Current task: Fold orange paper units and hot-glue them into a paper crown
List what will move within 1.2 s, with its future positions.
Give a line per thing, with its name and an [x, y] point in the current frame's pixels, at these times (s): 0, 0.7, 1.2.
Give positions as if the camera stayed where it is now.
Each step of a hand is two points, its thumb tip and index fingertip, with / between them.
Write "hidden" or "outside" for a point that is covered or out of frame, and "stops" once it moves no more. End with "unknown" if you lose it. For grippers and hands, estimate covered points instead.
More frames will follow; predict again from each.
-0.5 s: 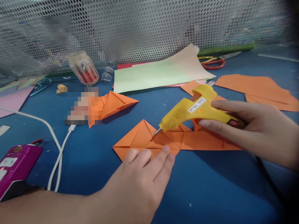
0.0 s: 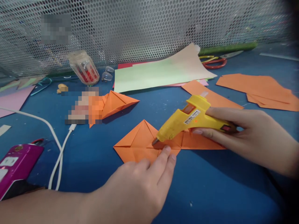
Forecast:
yellow hot glue gun: [198, 113] [197, 120] [197, 120]

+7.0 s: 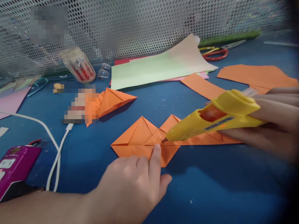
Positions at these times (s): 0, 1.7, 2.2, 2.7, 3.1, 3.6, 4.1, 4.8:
yellow hot glue gun: [220, 115] [212, 109] [215, 110] [218, 111] [206, 109] [200, 107] [205, 111] [207, 112]
right hand: [213, 123]/[222, 114] [213, 116]/[224, 114] unknown

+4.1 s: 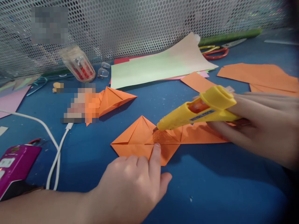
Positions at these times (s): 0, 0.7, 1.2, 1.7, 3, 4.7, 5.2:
yellow hot glue gun: [206, 110] [206, 110] [206, 110] [215, 109] [215, 111] hidden hidden
right hand: [205, 115]/[214, 116] [207, 119]/[219, 118] [207, 118]/[218, 118] [210, 116]/[217, 112] [211, 121]/[212, 112] unknown

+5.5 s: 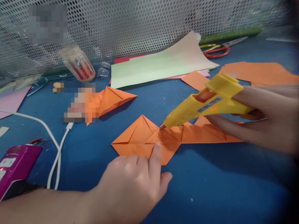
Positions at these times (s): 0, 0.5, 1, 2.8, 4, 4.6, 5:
yellow hot glue gun: hidden [203, 97] [198, 98] [266, 81] stops
folded orange paper unit: [142, 138] [142, 138] [142, 138] [142, 138] [150, 131] [151, 135] [149, 134]
left hand: [162, 165]/[156, 148] [164, 166]/[156, 148] [163, 166]/[156, 148] [158, 164]/[155, 149] [150, 143]/[150, 154] [126, 152]/[145, 145] [122, 161]/[142, 162]

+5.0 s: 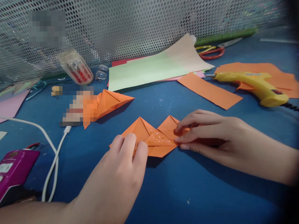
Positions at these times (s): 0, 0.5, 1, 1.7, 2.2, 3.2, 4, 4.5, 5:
folded orange paper unit: [146, 136] [147, 135] [147, 134] [147, 133] [146, 132] [143, 128] [139, 129] [139, 128] [140, 131]
left hand: [119, 165]/[139, 165] [135, 140]/[134, 151] [144, 130]/[138, 142] [140, 134]/[134, 144] [143, 134]/[137, 139] [155, 137]/[157, 141] [142, 155]/[157, 141] [140, 153]/[159, 141] [143, 151]/[160, 143]
right hand: [183, 143]/[178, 148] [183, 144]/[179, 149] [184, 146]/[179, 149] [184, 146]/[180, 150] [183, 150]/[180, 149] [182, 149]/[161, 145] [181, 151]/[158, 144] [183, 150]/[157, 142] [179, 144]/[166, 135]

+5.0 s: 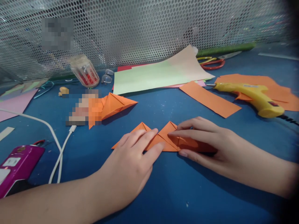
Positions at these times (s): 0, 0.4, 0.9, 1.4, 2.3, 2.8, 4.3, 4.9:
orange paper crown strip: [201, 145] [200, 146] [202, 146] [219, 126] [265, 132] [277, 126] [257, 136] [260, 138]
folded orange paper unit: [143, 134] [153, 151] [151, 150] [163, 130] [173, 136] [177, 125] [175, 135] [176, 135]
folded orange paper unit: [113, 106] [113, 106] [113, 106] [113, 106] [114, 107] [113, 107] [146, 141] [145, 142]
left hand: [145, 152]/[161, 146] [153, 153]/[163, 142] [149, 150]/[166, 136] [140, 135]/[149, 118] [112, 125]/[123, 126] [122, 123]/[127, 121] [156, 165]/[160, 162] [166, 178]/[171, 163]
right hand: [180, 148]/[168, 138] [188, 150]/[169, 137] [183, 150]/[170, 127] [199, 120]/[194, 109] [185, 146]/[177, 132] [193, 134]/[177, 117] [187, 153]/[165, 148] [188, 153]/[165, 149]

